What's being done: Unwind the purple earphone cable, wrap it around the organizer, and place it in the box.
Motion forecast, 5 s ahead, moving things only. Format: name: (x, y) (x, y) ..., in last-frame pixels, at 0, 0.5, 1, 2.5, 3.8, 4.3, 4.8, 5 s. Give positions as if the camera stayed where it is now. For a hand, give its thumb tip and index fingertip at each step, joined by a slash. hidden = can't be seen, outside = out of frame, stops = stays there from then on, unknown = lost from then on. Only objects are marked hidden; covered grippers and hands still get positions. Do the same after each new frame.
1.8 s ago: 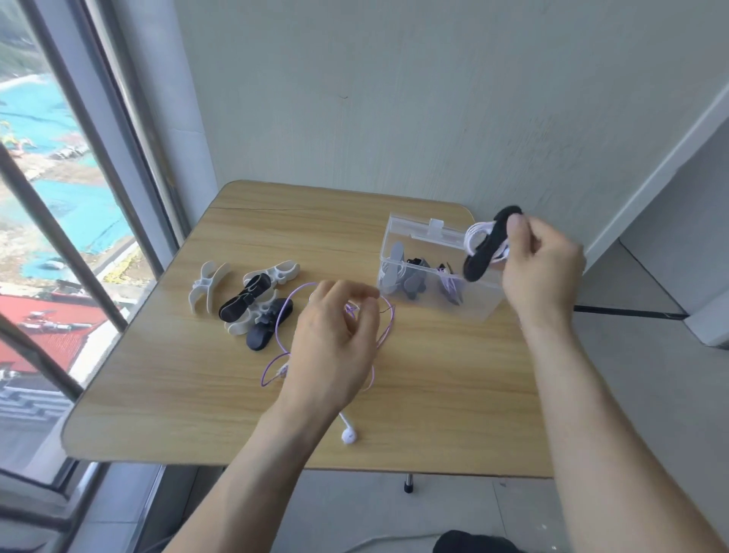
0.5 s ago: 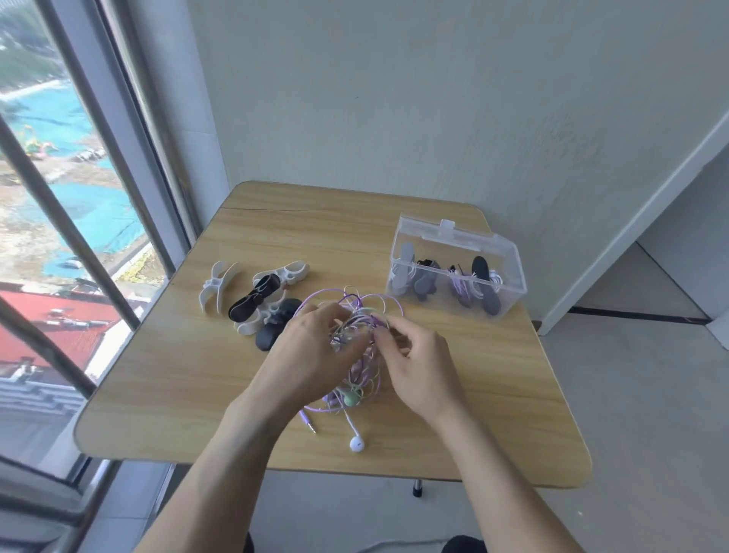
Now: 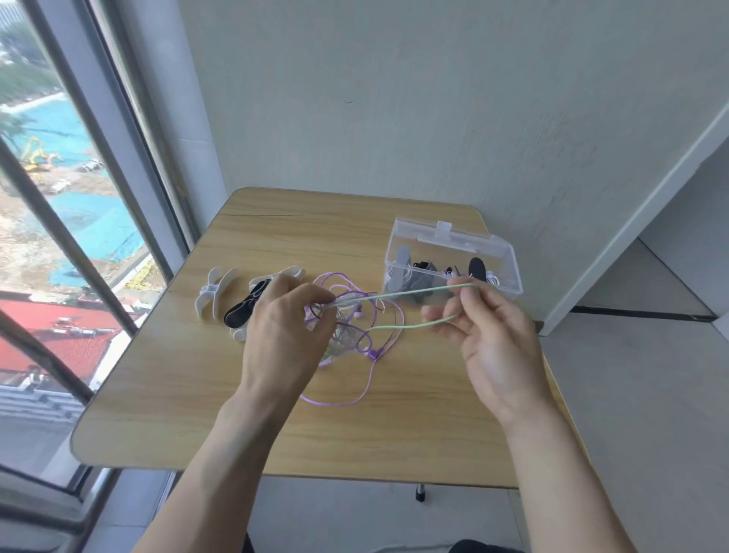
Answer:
light purple earphone cable: (371, 342) (389, 330) (374, 341) (445, 327) (409, 361) (476, 318) (506, 326) (482, 338)
tangled bundle of earphones: (345, 331) (366, 345) (348, 341) (282, 347) (357, 376) (364, 351) (383, 338) (383, 347)
left hand: (329, 308)/(332, 298) (368, 357)/(378, 293) (368, 342)/(367, 347) (379, 349)/(373, 267) (381, 350)/(392, 346) (379, 347)/(387, 342) (370, 334)/(388, 311) (363, 351)/(386, 339)
right hand: (464, 291)/(445, 290) (458, 288)/(430, 311) (501, 280)/(496, 302) (487, 282)/(455, 308) (374, 357)/(376, 335) (485, 286)/(471, 296) (532, 288)/(508, 299) (487, 290)/(474, 299)

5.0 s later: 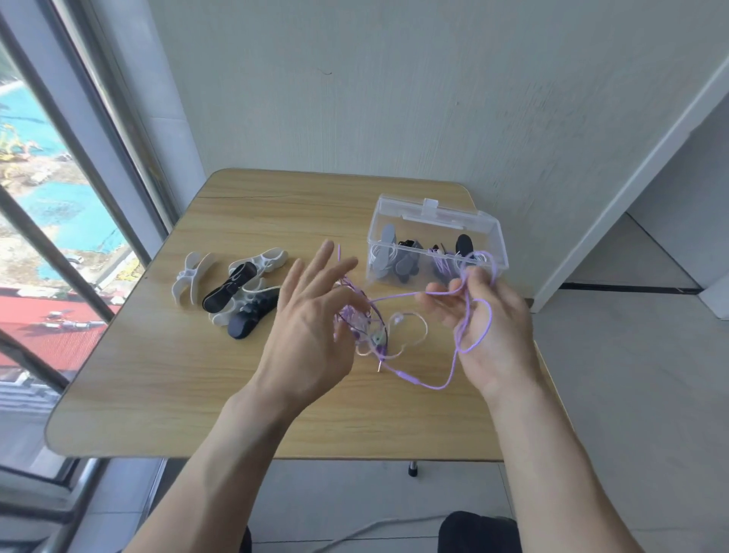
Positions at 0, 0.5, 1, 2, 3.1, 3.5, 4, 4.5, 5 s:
light purple earphone cable: (465, 314) (468, 313) (519, 300) (448, 303) (446, 313) (440, 314) (431, 327) (420, 328) (424, 352)
tangled bundle of earphones: (366, 327) (396, 335) (376, 342) (397, 327) (372, 320) (377, 326) (372, 335) (397, 357) (373, 329)
left hand: (345, 331)/(368, 319) (398, 324)/(387, 285) (373, 322)/(377, 313) (378, 322)/(373, 321) (365, 314)/(373, 304) (364, 337)/(366, 328) (358, 300)/(350, 324) (388, 348)/(379, 333) (347, 306)/(339, 317)
right hand: (470, 266)/(457, 275) (456, 257)/(454, 272) (537, 245)/(533, 255) (445, 264)/(433, 282) (454, 263)/(436, 287) (450, 259)/(426, 280) (419, 269)/(416, 304) (406, 276)/(388, 306) (417, 313)/(421, 281)

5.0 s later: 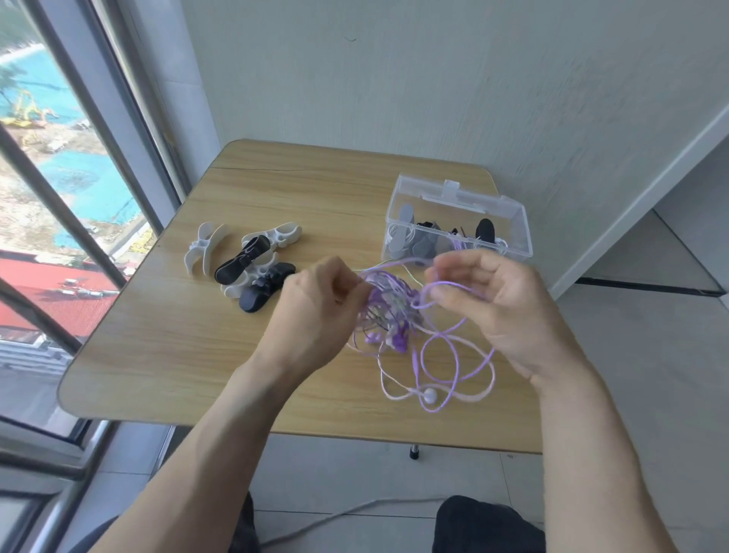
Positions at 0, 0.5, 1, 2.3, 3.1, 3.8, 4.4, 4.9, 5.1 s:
light purple earphone cable: (441, 336) (376, 314) (374, 310) (343, 281) (355, 257) (408, 274) (469, 324) (445, 333) (445, 291)
tangled bundle of earphones: (387, 310) (366, 316) (373, 315) (398, 325) (323, 360) (326, 371) (322, 354) (313, 352) (322, 329)
left hand: (363, 284)/(354, 295) (356, 269)/(344, 305) (368, 278)/(356, 306) (243, 223)/(261, 229) (320, 218)/(362, 220) (406, 301)/(378, 254) (350, 319)/(364, 298) (349, 333)/(361, 311) (346, 306)/(353, 292)
right hand: (435, 295)/(442, 262) (354, 327)/(366, 290) (378, 309)/(386, 284) (455, 328)/(438, 318) (393, 330)/(395, 285) (463, 247)/(433, 269) (547, 344)/(521, 298) (431, 330)/(435, 340) (501, 278)/(496, 290)

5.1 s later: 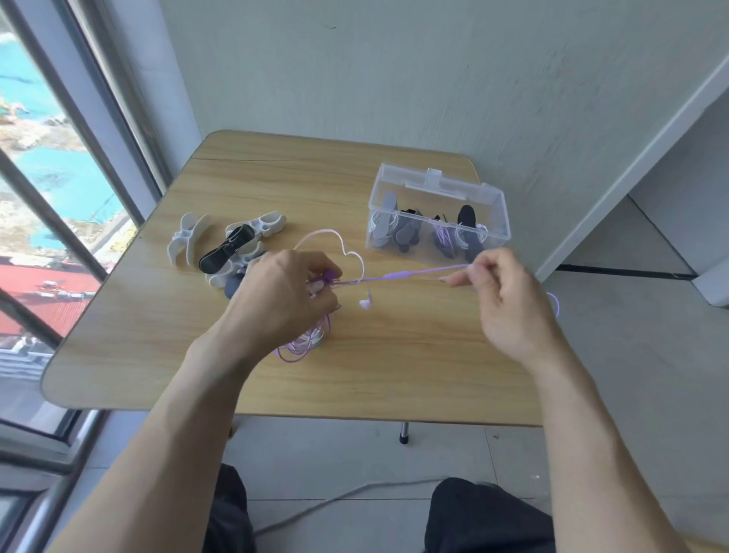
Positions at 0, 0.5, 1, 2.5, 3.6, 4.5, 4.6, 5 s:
light purple earphone cable: (427, 273) (428, 282) (514, 350) (511, 285) (464, 323) (447, 331) (438, 341) (446, 346)
tangled bundle of earphones: (308, 314) (320, 309) (310, 317) (354, 307) (372, 298) (376, 311) (376, 314) (374, 337)
left hand: (331, 290)/(337, 276) (317, 295)/(352, 256) (342, 312)/(324, 296) (373, 297)/(378, 299) (365, 286)/(379, 264) (382, 290)/(389, 279) (385, 297)/(387, 287) (394, 328)/(377, 314)
right hand: (480, 260)/(475, 271) (483, 289)/(448, 278) (369, 304)/(373, 268) (550, 230)/(544, 231) (398, 277)/(404, 299) (399, 268)/(397, 291) (408, 266)/(406, 290) (390, 269)/(387, 287)

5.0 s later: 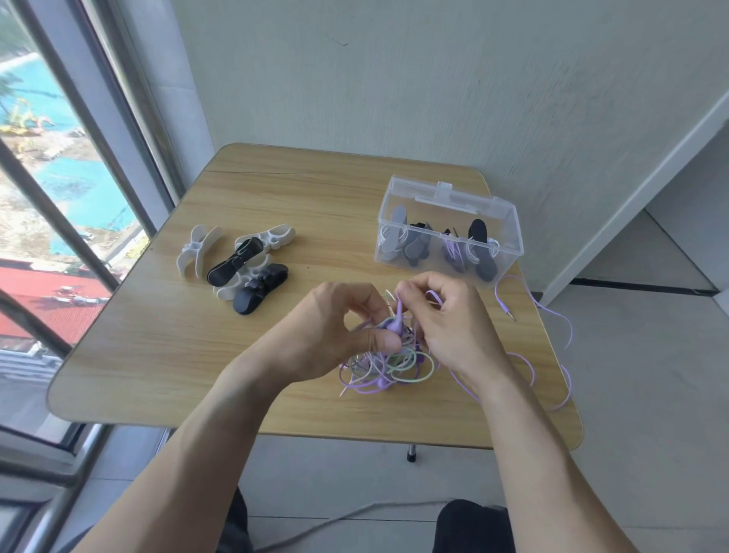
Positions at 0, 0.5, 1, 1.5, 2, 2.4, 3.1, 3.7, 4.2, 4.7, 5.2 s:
light purple earphone cable: (456, 365) (452, 360) (483, 339) (466, 346) (432, 351) (436, 353) (430, 349) (426, 342) (442, 359) (472, 330) (432, 313)
tangled bundle of earphones: (382, 356) (381, 358) (360, 326) (364, 332) (380, 334) (378, 328) (370, 346) (353, 342) (305, 276) (299, 292) (299, 292)
left hand: (402, 347)/(385, 332) (392, 288)/(376, 327) (384, 292)/(375, 264) (363, 316)/(378, 299) (383, 293)/(371, 325) (379, 316)/(379, 294) (378, 300)/(369, 322) (357, 290)/(352, 311) (318, 267)/(275, 223) (464, 405)/(482, 367) (369, 267)/(372, 286)
right hand: (399, 285)/(395, 303) (417, 274)/(412, 297) (461, 261)/(452, 281) (427, 273)/(413, 288) (434, 267)/(420, 282) (436, 269)/(424, 281) (402, 271)/(395, 276) (410, 278)/(416, 274) (457, 291)/(459, 289) (517, 353)/(490, 343) (457, 350)/(463, 358)

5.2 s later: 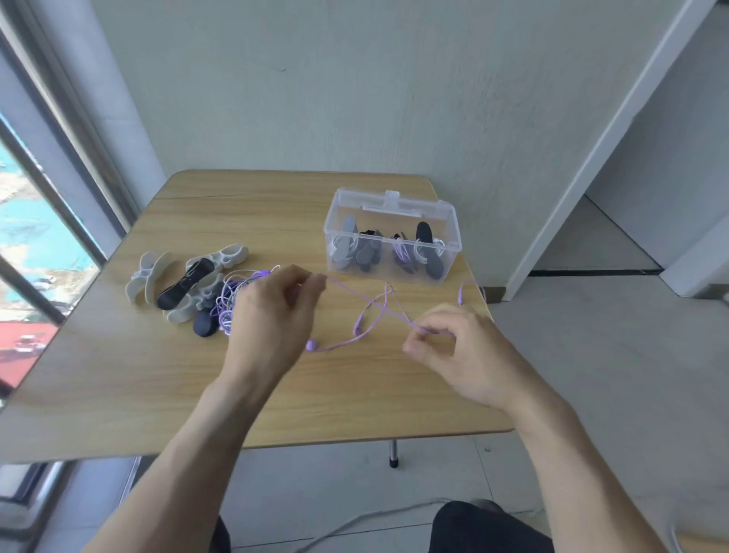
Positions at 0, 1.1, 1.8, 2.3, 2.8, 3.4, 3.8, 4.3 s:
light purple earphone cable: (382, 314) (389, 361) (372, 347) (376, 320) (376, 305) (357, 317) (344, 324) (347, 326)
left hand: (310, 274)/(316, 293) (407, 378)/(397, 374) (359, 300)/(396, 341) (317, 331)/(310, 368) (321, 326)/(326, 361) (292, 291)/(316, 283) (318, 332)/(321, 358) (264, 286)/(280, 290)
right hand: (403, 345)/(409, 352) (441, 390)/(428, 371) (382, 289)/(361, 303) (468, 260)/(449, 287) (321, 336)/(316, 340) (337, 337)/(349, 367) (322, 334)/(325, 354) (324, 323)/(324, 350)

